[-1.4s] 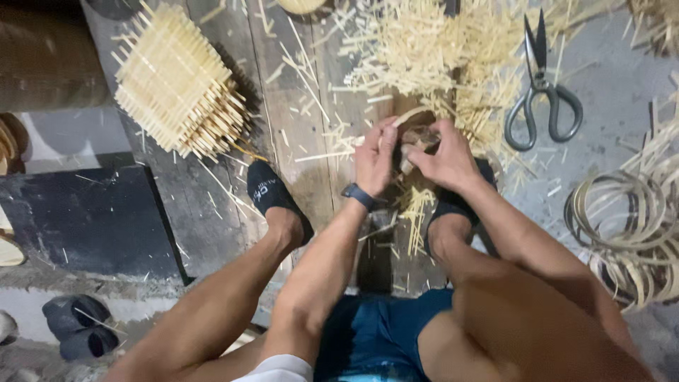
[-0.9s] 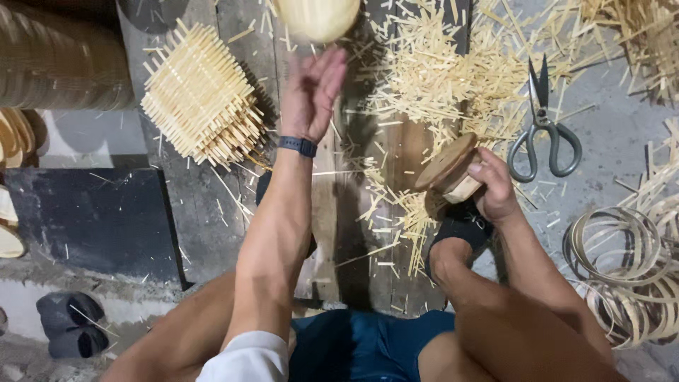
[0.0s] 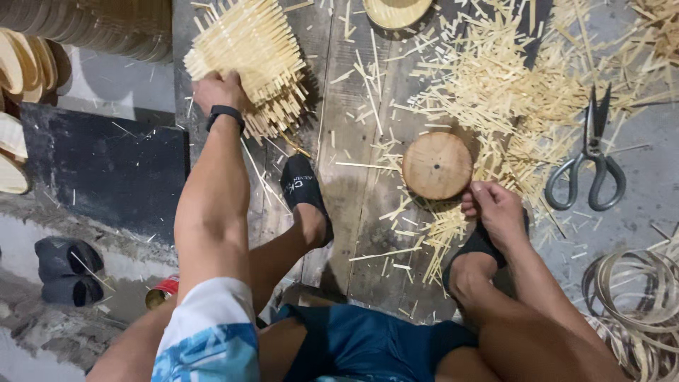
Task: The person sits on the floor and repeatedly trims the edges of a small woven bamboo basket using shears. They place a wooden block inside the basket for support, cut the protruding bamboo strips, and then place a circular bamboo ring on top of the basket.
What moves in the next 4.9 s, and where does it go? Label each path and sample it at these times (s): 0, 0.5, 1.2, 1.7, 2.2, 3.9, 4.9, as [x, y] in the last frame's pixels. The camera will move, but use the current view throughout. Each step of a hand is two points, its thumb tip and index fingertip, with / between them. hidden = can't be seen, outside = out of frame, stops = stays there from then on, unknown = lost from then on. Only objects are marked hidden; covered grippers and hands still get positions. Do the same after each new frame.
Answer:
square woven bamboo mat: [243, 48] [304, 74] [444, 177] [448, 182] stops
left hand: [235, 71]/[215, 75] [261, 81]/[259, 82] [397, 168]/[390, 157] [362, 164]/[344, 144] [340, 149]/[326, 133] [622, 262]/[656, 227] [493, 147]/[480, 206]
right hand: [476, 184]/[467, 191] [482, 180]/[470, 186] [464, 180]/[469, 174] outside outside outside [508, 213]/[515, 213]

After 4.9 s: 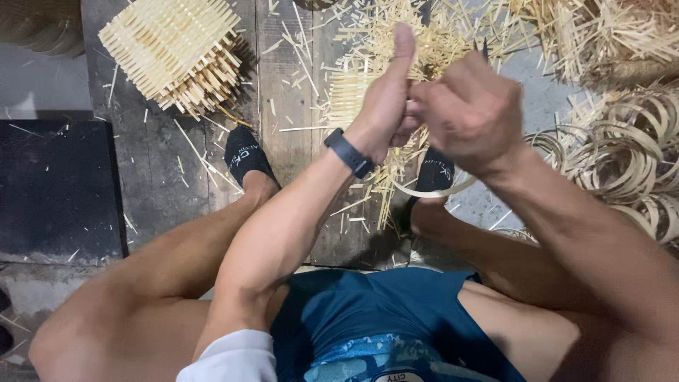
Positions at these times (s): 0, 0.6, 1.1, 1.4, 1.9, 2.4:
thin bamboo ring: [433, 157] [389, 98] [377, 105] [370, 121] [371, 118] [376, 118]
left hand: [396, 38]/[398, 102] [355, 51]/[362, 70] [341, 84]/[343, 88] [338, 118]/[333, 112] [341, 115]/[334, 110] [345, 108]/[340, 107]
right hand: [418, 94]/[423, 95] [445, 60]/[428, 83] [410, 103]/[415, 97] [399, 113]/[403, 108] [399, 113]/[403, 107] [401, 109]/[406, 103]

